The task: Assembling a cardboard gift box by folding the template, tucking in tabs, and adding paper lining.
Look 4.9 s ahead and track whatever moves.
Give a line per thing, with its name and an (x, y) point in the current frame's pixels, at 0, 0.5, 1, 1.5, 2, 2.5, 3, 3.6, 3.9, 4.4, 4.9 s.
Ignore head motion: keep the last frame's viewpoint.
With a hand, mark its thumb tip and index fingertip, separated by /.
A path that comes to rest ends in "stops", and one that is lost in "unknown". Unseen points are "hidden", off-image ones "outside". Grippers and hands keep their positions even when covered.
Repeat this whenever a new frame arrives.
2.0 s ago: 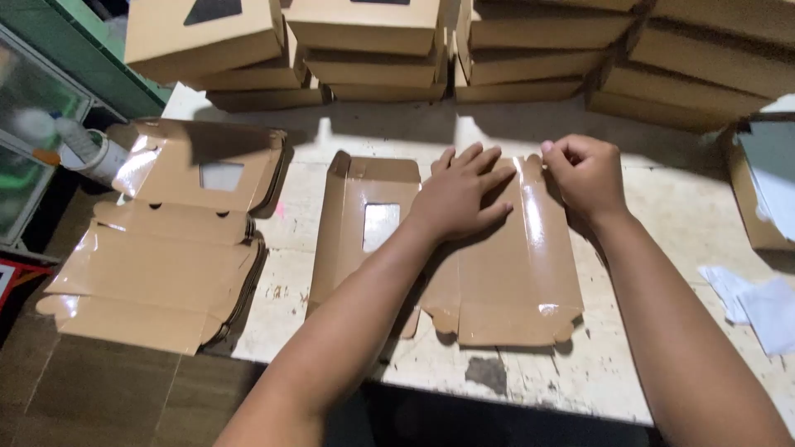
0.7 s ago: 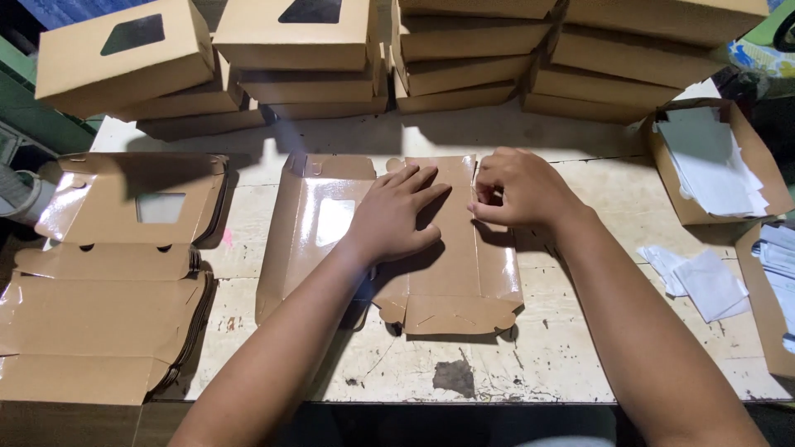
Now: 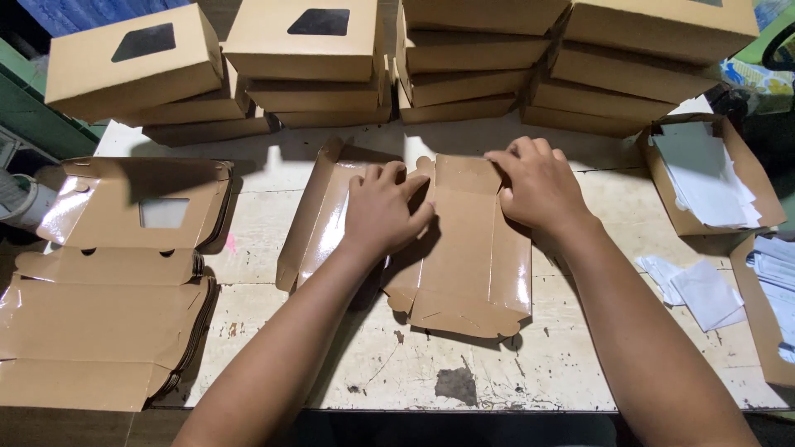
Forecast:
brown cardboard box template with window: (410, 240) (409, 240) (409, 240) (412, 242) (422, 250) (418, 252) (419, 255) (419, 256) (424, 259) (435, 271) (434, 274)
left hand: (428, 200)/(423, 183) (407, 194)/(421, 184) (411, 199)/(422, 180) (418, 205)/(430, 181) (438, 214)/(426, 167) (436, 209)/(421, 172) (425, 202)/(423, 172) (427, 204)/(427, 175) (426, 201)/(427, 179) (436, 200)/(429, 142) (438, 198)/(424, 133)
right hand: (512, 190)/(492, 161) (463, 200)/(484, 208) (451, 221)/(471, 222) (473, 203)/(460, 172) (505, 201)/(499, 187) (467, 203)/(470, 197) (453, 223)/(457, 218) (471, 192)/(467, 181) (481, 194)/(483, 183) (476, 200)/(464, 184) (459, 210)/(452, 198)

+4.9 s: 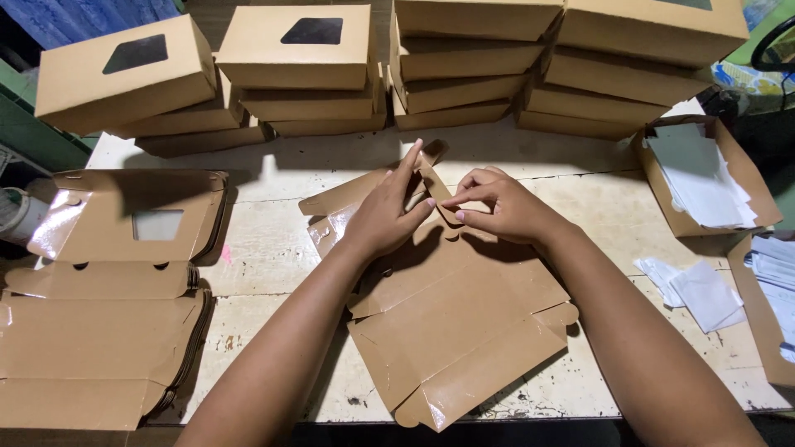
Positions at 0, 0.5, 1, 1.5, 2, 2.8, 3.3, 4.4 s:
brown cardboard box template with window: (432, 281) (431, 280) (435, 285) (436, 295) (445, 296) (443, 303) (444, 303) (451, 294)
left hand: (434, 205)/(419, 140) (437, 209)/(422, 140) (442, 217)/(428, 143) (441, 221)/(442, 156) (422, 200)/(432, 193) (429, 206)/(440, 196) (429, 206)/(440, 194) (385, 171)/(374, 131)
right hand: (456, 216)/(448, 204) (450, 222)/(446, 210) (449, 224)/(446, 195) (465, 197)/(468, 194) (471, 187)/(482, 184) (455, 218)/(452, 196) (451, 214)/(449, 183) (503, 185)/(491, 169)

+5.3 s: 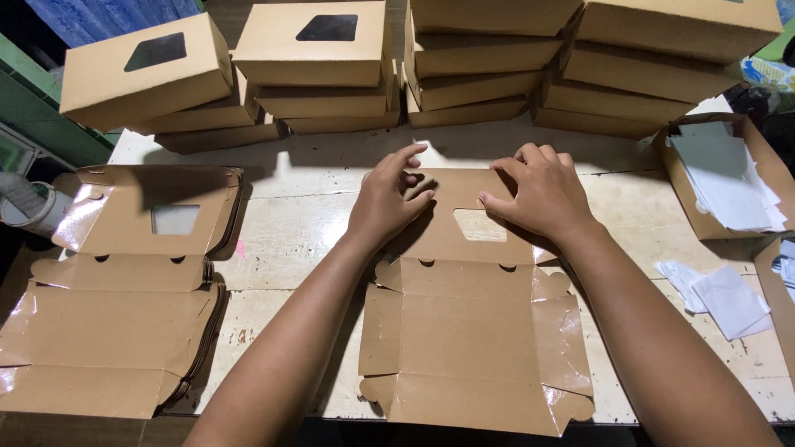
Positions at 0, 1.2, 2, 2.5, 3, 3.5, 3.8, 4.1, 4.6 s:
left hand: (427, 196)/(426, 146) (414, 179)/(411, 197) (413, 180)/(411, 195) (414, 179)/(414, 191) (408, 180)/(411, 156) (432, 208)/(441, 182) (435, 209)/(442, 187) (437, 211)/(439, 187) (443, 216)/(440, 159)
right hand: (484, 193)/(497, 171) (469, 219)/(481, 211) (470, 216)/(477, 211) (470, 209)/(472, 198) (503, 178)/(501, 168) (503, 180)/(500, 171) (503, 182)/(501, 170) (503, 183)/(501, 170) (468, 221)/(469, 209)

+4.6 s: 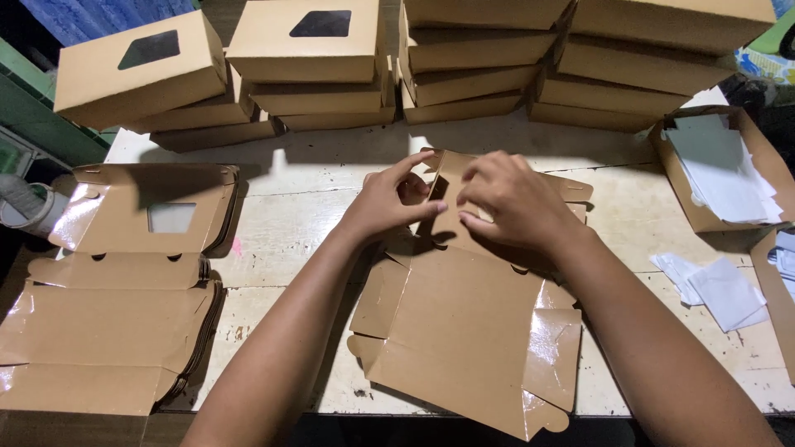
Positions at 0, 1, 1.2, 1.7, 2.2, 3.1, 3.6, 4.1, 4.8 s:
brown cardboard box template with window: (472, 283) (460, 250) (460, 247) (458, 246) (468, 237) (487, 232) (487, 232) (501, 238) (517, 229)
left hand: (439, 212)/(435, 155) (435, 236)/(459, 188) (434, 229)/(451, 180) (413, 193)/(424, 157) (406, 199)/(400, 153) (418, 237)/(428, 215) (422, 236)/(434, 201) (400, 187)/(411, 139) (391, 186)/(400, 138)
right hand: (465, 217)/(465, 204) (445, 241)/(455, 193) (445, 238)/(454, 188) (440, 241)/(454, 203) (454, 243)/(423, 202) (479, 216)/(449, 171) (473, 218)/(448, 175) (467, 219)/(453, 163) (444, 238)/(457, 188)

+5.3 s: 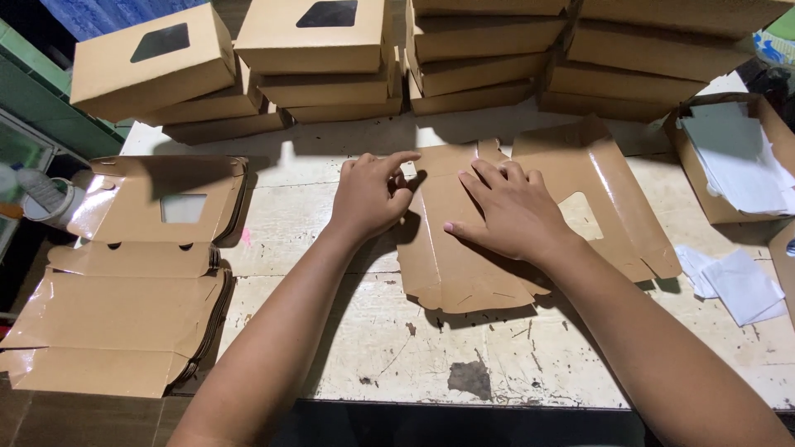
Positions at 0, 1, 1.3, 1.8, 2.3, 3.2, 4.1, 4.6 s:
brown cardboard box template with window: (523, 220) (512, 215) (519, 215) (529, 214) (528, 213) (519, 203) (502, 210) (485, 208)
left hand: (399, 194)/(418, 160) (383, 173)/(390, 139) (392, 166)/(387, 145) (427, 204)/(432, 156) (419, 207)/(441, 185) (436, 183)/(406, 133) (412, 177)/(397, 111) (370, 174)/(342, 114)
right hand: (447, 225)/(464, 178) (445, 290)/(422, 214) (442, 288)/(422, 214) (468, 265)/(445, 180) (483, 239)/(450, 171) (468, 235)/(460, 211) (446, 238)/(449, 204) (450, 228)/(458, 194)

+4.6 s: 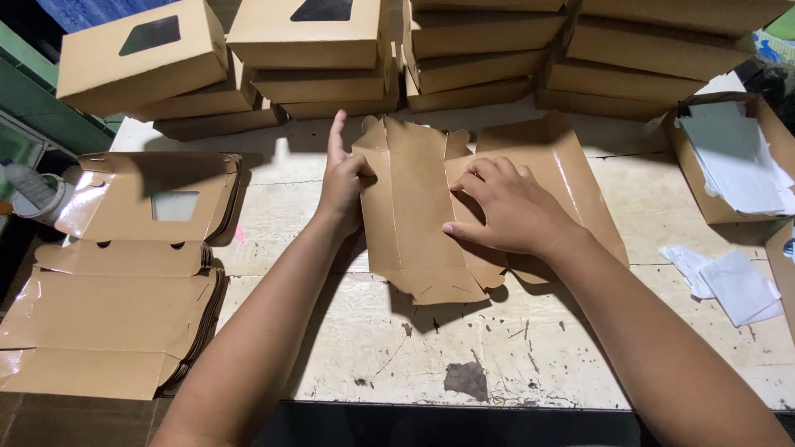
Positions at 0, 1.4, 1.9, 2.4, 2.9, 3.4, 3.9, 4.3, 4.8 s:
brown cardboard box template with window: (484, 209) (385, 258) (362, 257) (366, 251) (392, 239) stops
left hand: (367, 173)/(339, 111) (400, 241)/(369, 194) (425, 204)/(423, 167) (434, 180)/(431, 167) (444, 188)/(441, 167) (453, 194)/(467, 187) (461, 202)/(472, 195) (461, 201)/(473, 195) (459, 198)/(475, 187)
right hand: (449, 229)/(457, 194) (486, 187)/(497, 189) (475, 198)/(484, 207) (479, 171)/(488, 181) (503, 141)/(505, 147) (485, 168)/(485, 175) (479, 199)/(478, 192) (477, 200)/(475, 191) (465, 177)/(464, 169)

